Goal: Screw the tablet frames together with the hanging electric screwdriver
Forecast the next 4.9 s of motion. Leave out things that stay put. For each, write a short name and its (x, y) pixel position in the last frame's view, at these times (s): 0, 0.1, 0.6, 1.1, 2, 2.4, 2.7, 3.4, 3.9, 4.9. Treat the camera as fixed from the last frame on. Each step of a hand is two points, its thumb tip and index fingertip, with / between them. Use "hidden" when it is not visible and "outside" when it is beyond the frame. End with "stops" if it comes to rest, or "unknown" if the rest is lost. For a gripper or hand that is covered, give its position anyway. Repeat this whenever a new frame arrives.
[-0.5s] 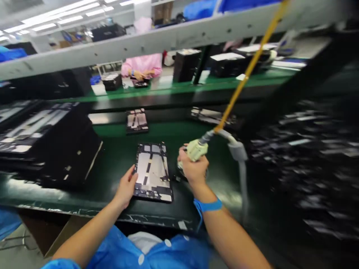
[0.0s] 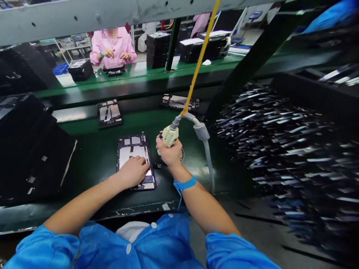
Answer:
pale green electric screwdriver: (170, 134) (169, 133) (168, 135) (168, 135) (181, 134) (182, 139) (181, 138) (182, 137) (154, 145) (166, 144)
black tablet frame with silver panel: (135, 161) (135, 160) (138, 160) (138, 160) (134, 146) (133, 143) stops
left hand: (144, 170)/(147, 168) (144, 170)/(147, 170) (131, 189)/(138, 187) (132, 190)/(140, 187) (137, 172)/(139, 169) (137, 169)/(140, 166) stops
right hand: (157, 138)/(159, 135) (157, 138)/(159, 135) (155, 139)/(158, 135) (156, 139)/(158, 135) (166, 136)/(168, 132) (166, 140)/(169, 136) (166, 140)/(168, 137) (166, 138)/(168, 135) (139, 149)/(142, 141) (148, 146)/(151, 140)

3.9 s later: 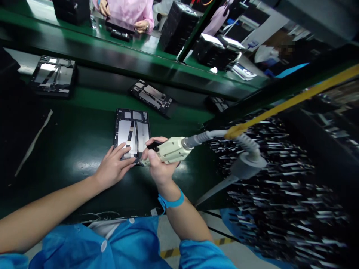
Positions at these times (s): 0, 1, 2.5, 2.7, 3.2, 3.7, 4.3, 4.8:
pale green electric screwdriver: (172, 150) (184, 152) (198, 146) (189, 146) (162, 147) (160, 148) (154, 153) (157, 148)
black tablet frame with silver panel: (132, 135) (141, 136) (140, 135) (135, 135) (127, 133) (126, 133) (129, 133) (137, 133)
right hand: (148, 150)/(155, 141) (160, 149)/(165, 141) (177, 142)/(180, 139) (164, 142)/(169, 136) (140, 148)/(145, 139) (138, 148)/(143, 140) (133, 152)/(138, 145) (138, 148)/(142, 141)

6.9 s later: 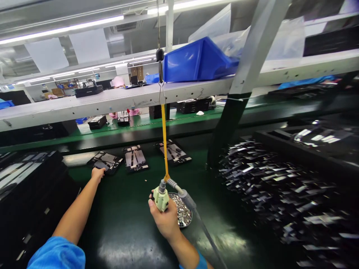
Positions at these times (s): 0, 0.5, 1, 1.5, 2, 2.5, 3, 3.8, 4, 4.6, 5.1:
pale green electric screwdriver: (161, 198) (165, 192) (168, 190) (168, 191) (166, 190) (165, 190) (166, 191) (178, 190) (181, 192) (182, 191) (159, 196)
black tablet frame with silver panel: (105, 161) (104, 169) (101, 182) (126, 217) (130, 217) (131, 215) (131, 215) (132, 196) stops
right hand: (151, 199)/(151, 195) (152, 195)/(155, 190) (150, 192)/(155, 190) (153, 193)/(157, 187) (152, 193)/(155, 188) (151, 194)/(154, 191) (151, 194)/(154, 189) (164, 191)/(167, 186) (165, 192)/(168, 188) (167, 190)/(171, 187) (145, 196)/(149, 189)

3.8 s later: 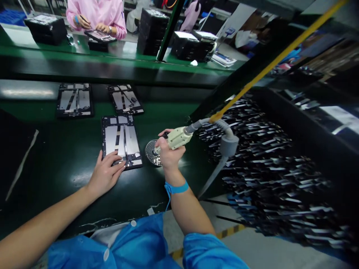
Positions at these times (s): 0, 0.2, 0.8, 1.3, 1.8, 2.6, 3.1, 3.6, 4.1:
pale green electric screwdriver: (178, 137) (180, 139) (180, 138) (163, 144) (148, 148) (176, 133) (175, 133) (151, 144) (144, 147)
black tablet frame with silver panel: (122, 142) (119, 140) (116, 140) (102, 140) (98, 139) (115, 137) (114, 137) (102, 138) (100, 137)
left hand: (121, 168)/(125, 165) (121, 167)/(126, 165) (120, 168)/(126, 165) (122, 166)/(128, 163) (123, 166)/(128, 163) (121, 166)/(126, 164) (121, 166)/(127, 164) (125, 168)/(127, 159) (126, 169)/(129, 159)
right hand: (161, 138)/(165, 133) (161, 138)/(165, 134) (163, 137)/(167, 133) (143, 143)/(148, 136) (127, 150)/(132, 143) (159, 133)/(162, 130) (159, 133)/(163, 130) (132, 145)/(136, 138) (124, 149)/(129, 142)

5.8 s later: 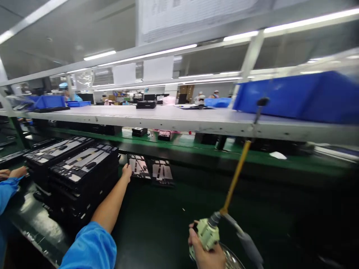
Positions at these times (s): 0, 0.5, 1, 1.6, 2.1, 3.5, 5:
pale green electric screwdriver: (207, 232) (221, 235) (218, 236) (221, 235) (218, 237) (217, 237) (228, 246)
black tablet frame with silver panel: hidden (163, 225) (170, 237) (182, 258) (185, 257) (182, 252) (176, 216)
right hand: (190, 229)/(193, 225) (203, 230)/(206, 225) (202, 230)/(205, 227) (202, 228)/(207, 225) (201, 231)/(205, 230) (199, 232)/(203, 230) (206, 234)/(210, 233)

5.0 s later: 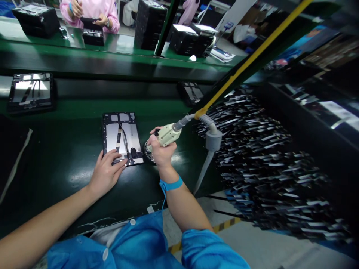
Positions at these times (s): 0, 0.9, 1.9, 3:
pale green electric screwdriver: (168, 134) (147, 148) (164, 136) (143, 144)
right hand: (152, 134)/(155, 131) (127, 150)/(130, 143) (148, 138)/(151, 133) (123, 148)/(128, 140)

